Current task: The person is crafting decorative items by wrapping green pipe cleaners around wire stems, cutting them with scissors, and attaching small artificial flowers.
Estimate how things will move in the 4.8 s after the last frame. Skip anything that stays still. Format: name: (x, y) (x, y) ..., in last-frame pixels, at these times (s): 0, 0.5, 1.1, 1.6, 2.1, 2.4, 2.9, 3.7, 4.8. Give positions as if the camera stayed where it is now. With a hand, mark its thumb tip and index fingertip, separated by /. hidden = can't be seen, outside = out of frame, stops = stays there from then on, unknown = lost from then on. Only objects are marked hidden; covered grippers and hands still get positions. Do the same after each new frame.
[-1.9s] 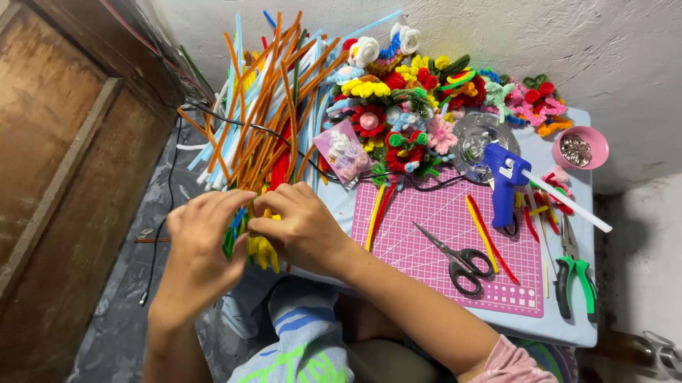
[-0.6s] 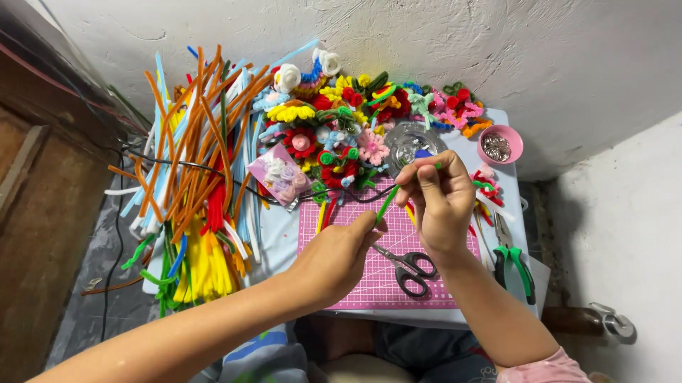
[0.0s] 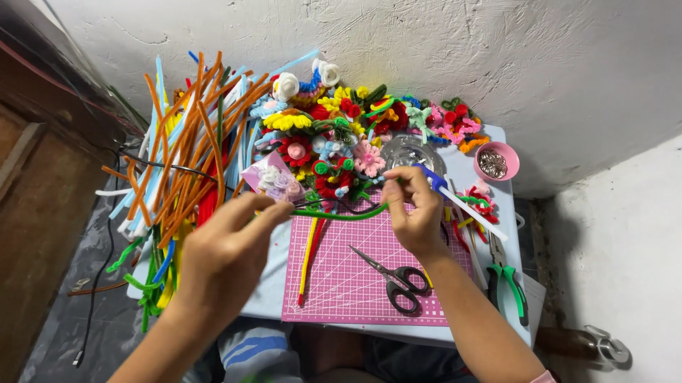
green pipe cleaner: (343, 216) (355, 237) (386, 270) (404, 258) (421, 317) (403, 307) (397, 319) (391, 320) (386, 308)
left hand: (272, 213)/(287, 209) (318, 218)/(322, 224) (338, 211)/(332, 196) (323, 241)/(323, 225) (305, 263)/(318, 260) (306, 262)/(315, 259) (281, 305)/(288, 300) (280, 314)/(295, 306) (294, 309)/(295, 307)
right hand: (389, 185)/(384, 182) (349, 228)/(325, 235) (347, 224)/(326, 236) (350, 225)/(336, 224) (390, 307)/(383, 299) (384, 300)/(375, 290) (327, 302)/(324, 302) (321, 309)/(317, 310) (380, 307)/(367, 312)

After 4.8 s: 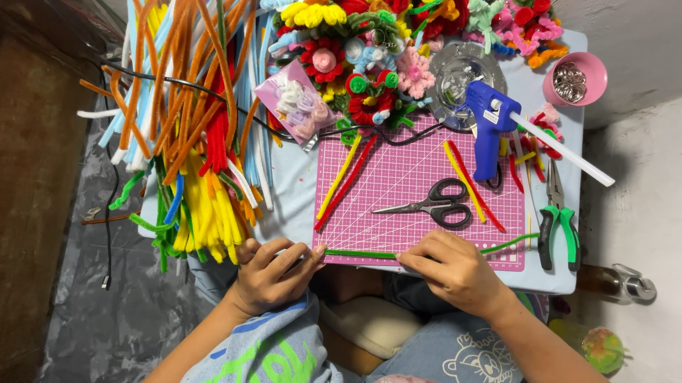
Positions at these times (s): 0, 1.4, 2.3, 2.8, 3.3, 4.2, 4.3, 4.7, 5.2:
green pipe cleaner: (426, 255) (434, 255) (417, 230) (385, 238) (384, 210) (386, 206) (386, 206) (379, 212) (394, 204)
black-handled scissors: (428, 206) (428, 206) (428, 206) (432, 202) (473, 220) (409, 260) (409, 260) (402, 257) (419, 248)
left hand: (321, 254)/(322, 251) (385, 252)/(386, 233) (407, 225)/(406, 231) (373, 218)/(386, 210) (365, 208)/(372, 187) (377, 212)/(375, 185) (378, 214)/(376, 179) (379, 220)/(367, 196) (383, 212)/(395, 200)
right hand: (417, 253)/(402, 258) (416, 258)/(406, 249) (422, 238)/(419, 233) (462, 214)/(446, 185) (483, 242)/(469, 203) (443, 295)/(377, 268) (447, 290)/(378, 268) (444, 296)/(372, 269) (466, 286)/(384, 263)

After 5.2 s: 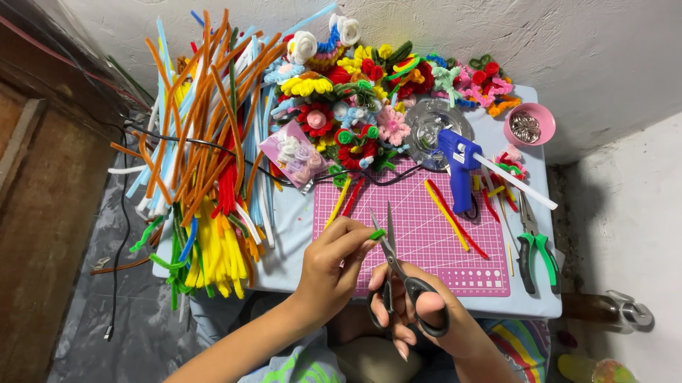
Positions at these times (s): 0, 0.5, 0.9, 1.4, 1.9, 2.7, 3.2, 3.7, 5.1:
green pipe cleaner: (376, 235) (377, 241) (380, 222) (387, 224) (387, 227) (345, 205) (341, 207) (341, 208) (405, 185)
short green pipe cleaner piece: hidden hidden (389, 224) (389, 223) (390, 222) (335, 199) (334, 202) (336, 203) (409, 186)
black-handled scissors: (400, 271) (416, 268) (445, 208) (438, 200) (439, 157) (439, 245) (374, 265) (375, 254) (430, 262)
left hand: (368, 242)/(377, 231) (361, 242)/(376, 232) (379, 225)/(392, 237) (388, 224)/(396, 251) (394, 234)/(405, 218) (343, 202)/(341, 197) (347, 206)/(344, 202) (352, 207)/(347, 206) (372, 211)/(394, 194)
right hand: (437, 299)/(372, 289) (417, 277)/(396, 282) (402, 230)/(420, 205) (394, 223)/(414, 201) (394, 187)/(410, 160) (399, 253)/(419, 237) (374, 285)/(350, 267) (368, 272)/(355, 260) (434, 292)/(448, 266)

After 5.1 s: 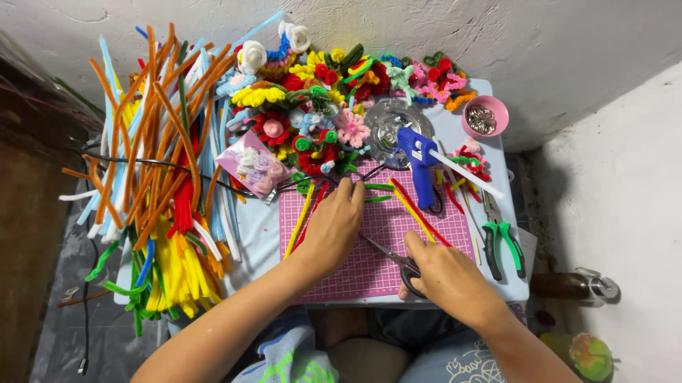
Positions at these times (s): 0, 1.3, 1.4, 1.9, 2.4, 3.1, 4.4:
green pipe cleaner: (369, 186) (355, 217) (353, 211) (355, 206) (351, 212) (325, 205) (353, 239)
short green pipe cleaner piece: (373, 187) (359, 214) (355, 208) (356, 203) (353, 210) (327, 203) (352, 240)
green pipe cleaner offcut: (378, 199) (384, 208) (382, 209) (362, 226) (418, 225) (478, 205) (478, 205)
black-handled scissors: (399, 261) (390, 248) stops
left hand: (339, 215)/(358, 197) (364, 225)/(376, 220) (365, 221)/(374, 215) (357, 210)/(376, 222) (351, 223)/(368, 232) (329, 217)/(347, 215) (300, 231)/(308, 227)
right hand: (406, 290)/(416, 263) (400, 182)/(392, 191) (397, 183)/(391, 187) (360, 196)/(363, 187) (445, 199)/(448, 195) (491, 183)/(495, 169) (356, 213)/(354, 204)

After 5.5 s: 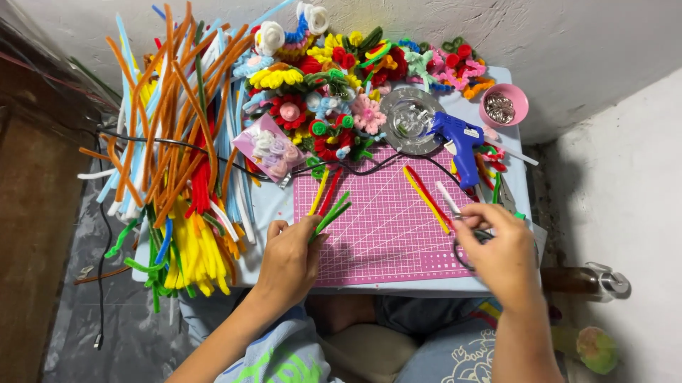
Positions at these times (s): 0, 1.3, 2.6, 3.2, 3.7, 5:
short green pipe cleaner piece: (334, 217) (341, 201) (386, 220) stops
black-handled scissors: (467, 230) (495, 231) stops
light blue pipe cleaner: hidden hidden hidden (237, 224) hidden (391, 285)
left hand: (322, 233)/(320, 223) (328, 230)/(331, 214) (208, 238)/(212, 230) (231, 222)/(249, 208) (296, 258)/(304, 252) (290, 290)/(293, 287)
right hand: (460, 224)/(460, 218) (331, 202)/(345, 176) (235, 208)/(234, 216) (254, 229)/(247, 226) unknown

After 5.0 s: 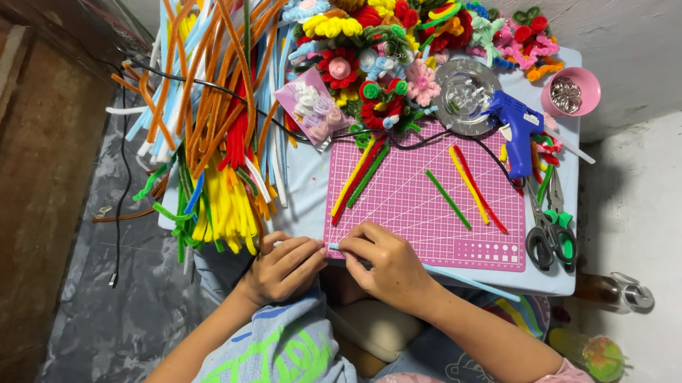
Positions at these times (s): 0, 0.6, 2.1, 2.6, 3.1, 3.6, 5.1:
light blue pipe cleaner: (428, 269) (428, 270) (444, 251) (446, 250) (438, 253) (442, 251) (408, 235)
left hand: (323, 259)/(327, 256) (329, 264)/(332, 254) (333, 256)/(334, 250) (349, 256)/(347, 248) (382, 252)/(384, 248) (386, 248)/(385, 249) (386, 204)/(386, 210)
right hand: (345, 252)/(339, 250) (345, 252)/(338, 252) (405, 252)/(395, 260) (405, 250)/(394, 256) (402, 251)/(393, 252) (405, 245)/(395, 243) (537, 252)/(545, 233)

